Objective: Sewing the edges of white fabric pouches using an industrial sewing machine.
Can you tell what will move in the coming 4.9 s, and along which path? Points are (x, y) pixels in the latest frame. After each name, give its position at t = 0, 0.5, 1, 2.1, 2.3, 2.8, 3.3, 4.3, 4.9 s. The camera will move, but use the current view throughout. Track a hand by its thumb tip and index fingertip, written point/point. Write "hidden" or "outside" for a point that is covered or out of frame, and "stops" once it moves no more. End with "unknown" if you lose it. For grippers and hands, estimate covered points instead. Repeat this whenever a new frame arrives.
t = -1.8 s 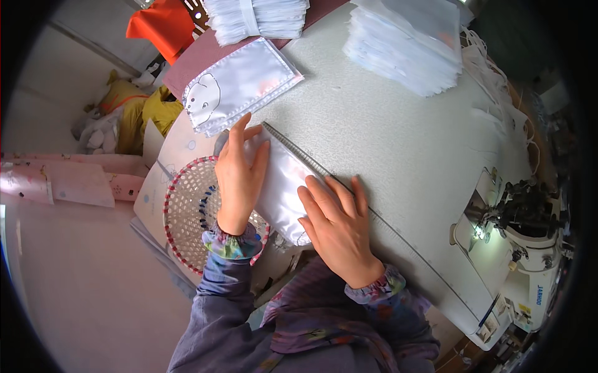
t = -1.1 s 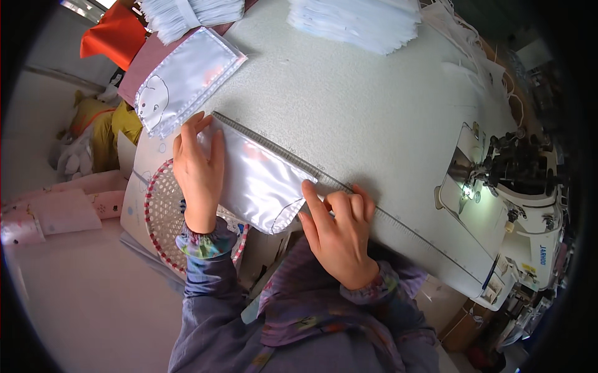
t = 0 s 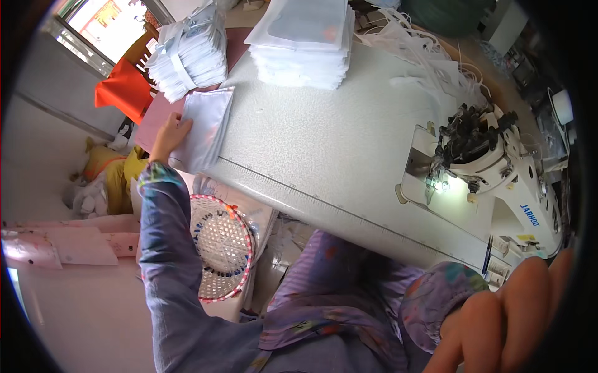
white padded fabric pouch piece: (301, 21) (301, 21) (304, 23) (324, 23) (374, 148) (374, 216) (374, 216) (370, 210) (371, 215)
left hand: (190, 122)/(181, 115) (274, 70)/(275, 46) (297, 58)/(308, 37) (314, 62)/(324, 50) (353, 201)/(373, 181) (391, 169)/(394, 157) (406, 170)/(396, 162) (288, 173)/(280, 173) (357, 177)/(348, 176)

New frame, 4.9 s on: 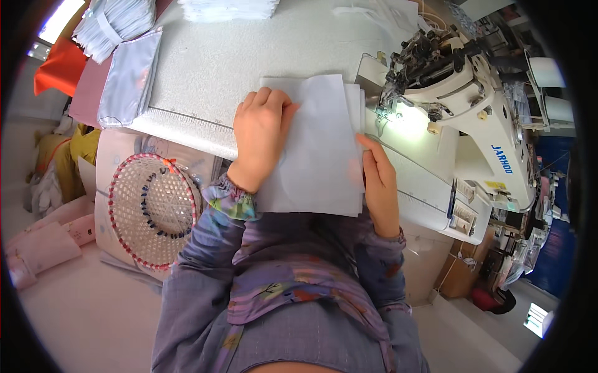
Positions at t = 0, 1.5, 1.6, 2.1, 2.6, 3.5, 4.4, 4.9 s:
white padded fabric pouch piece: (313, 149) (324, 144) stops
thin white printed fabric panel: (306, 145) (175, 143) (175, 143) (186, 138) stops
left hand: (295, 108)/(284, 108) (164, 124)/(141, 117) (164, 123)/(140, 117) (165, 116)/(140, 116) stops
right hand: (366, 153)/(355, 140) (363, 165)/(366, 141) stops

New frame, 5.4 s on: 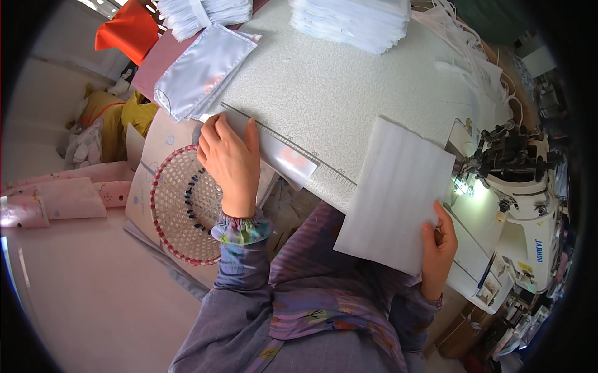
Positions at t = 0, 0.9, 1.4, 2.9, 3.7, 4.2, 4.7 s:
thin white printed fabric panel: (271, 151) (390, 232) (376, 212) (393, 196) (405, 200) (407, 196) (409, 197)
left hand: (251, 122)/(222, 115) (425, 202)/(434, 178) (412, 170)/(413, 155) (433, 155)/(427, 145) (439, 189)/(456, 174) (424, 206)/(436, 200) (403, 243)/(425, 235)
right hand: (425, 226)/(435, 204) (417, 220)/(431, 198) (416, 220)/(428, 198) (416, 223)/(434, 200) (422, 225)/(436, 206) (412, 260)/(426, 227) (408, 260)/(426, 231)

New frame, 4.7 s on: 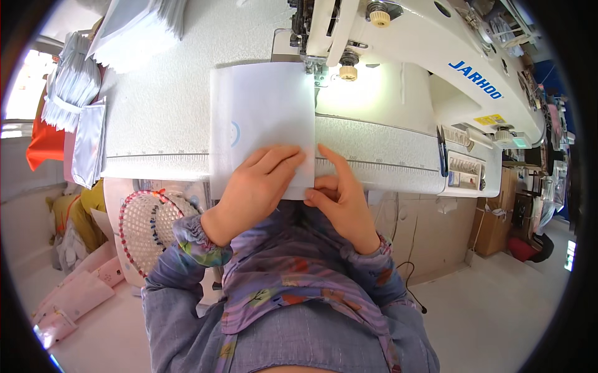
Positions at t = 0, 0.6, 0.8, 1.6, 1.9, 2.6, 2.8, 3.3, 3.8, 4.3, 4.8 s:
white padded fabric pouch piece: (263, 131) (262, 128) (261, 124) (263, 50) (263, 41) (244, 90) (269, 130) (274, 122) (268, 103) (268, 89) (272, 115)
left hand: (287, 177)/(303, 156) (277, 199)/(298, 179) (276, 194)/(298, 174) (275, 106)/(294, 90) (278, 88)/(294, 76) (278, 99)/(282, 71) (290, 125)/(291, 89) (286, 114)/(291, 83) (270, 113)/(290, 102) (264, 100)/(290, 88) (282, 111)/(297, 89)
right hand: (311, 191)/(317, 151) (318, 122)/(319, 91) (311, 125)/(312, 91) (315, 127)/(313, 94) (314, 126)/(313, 94) (328, 114)/(313, 91) (330, 118)/(311, 97) (319, 123)/(310, 98) (309, 131)/(306, 99) (302, 132)/(304, 91) (305, 127)/(308, 90)

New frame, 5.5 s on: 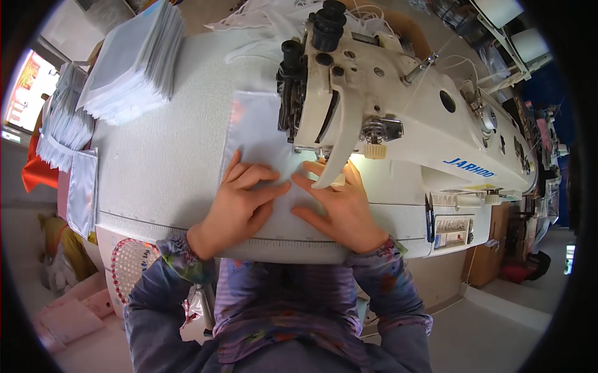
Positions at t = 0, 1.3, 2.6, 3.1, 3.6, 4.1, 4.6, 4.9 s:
white padded fabric pouch piece: (266, 177) (264, 103) (240, 175) (241, 140) (243, 112) (157, 168) (110, 195) (111, 197)
left hand: (269, 202)/(285, 186) (265, 142)/(286, 149) (271, 203)/(286, 197) (264, 169)/(282, 170) (212, 107)/(217, 94) (106, 199)/(95, 189) (76, 232)/(72, 224) (75, 238)/(71, 229)
right hand: (301, 209)/(297, 178) (305, 195)/(305, 161) (320, 189)/(302, 174) (321, 191)/(300, 173) (324, 187)/(305, 172) (329, 181)/(309, 162) (429, 194)/(434, 187) (431, 202)/(434, 197)

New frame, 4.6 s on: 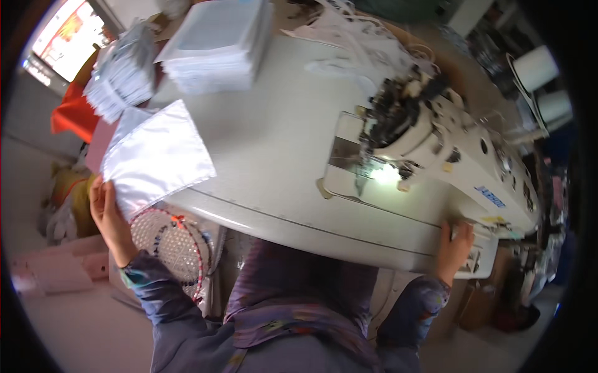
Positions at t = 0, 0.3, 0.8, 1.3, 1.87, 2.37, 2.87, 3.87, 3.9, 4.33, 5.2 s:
white padded fabric pouch piece: (157, 159) (158, 160) (158, 168) (167, 168) (166, 169) (143, 155) (132, 147) stops
black thread snips: (452, 229) (447, 232) (359, 187) (342, 168) (290, 183) (248, 193) (360, 178) (434, 191) (430, 187) hidden hidden
white fabric scrap strips: (336, 68) (336, 68) (336, 68) (336, 68) (336, 68) (336, 68) (336, 68) (335, 67) (337, 69) (365, 45) hidden
left hand: (108, 184)/(105, 174) (106, 189)/(103, 179) (103, 196)/(101, 186) (109, 194)/(105, 183) (108, 192)/(105, 181) (97, 188)/(94, 178) (283, 157)/(286, 136) (335, 83)/(337, 66) (335, 97)/(336, 84) (323, 105)/(327, 99) (216, 63)/(224, 44)
right hand: (450, 221)/(455, 216) (449, 230)/(453, 225) (362, 193)/(372, 188) (347, 173)/(360, 172) (299, 190)/(312, 182) (256, 204)/(264, 193) (356, 184)/(366, 173) (421, 190)/(428, 180) (418, 184)/(425, 172) (367, 72)/(371, 65) (436, 232)/(445, 219)

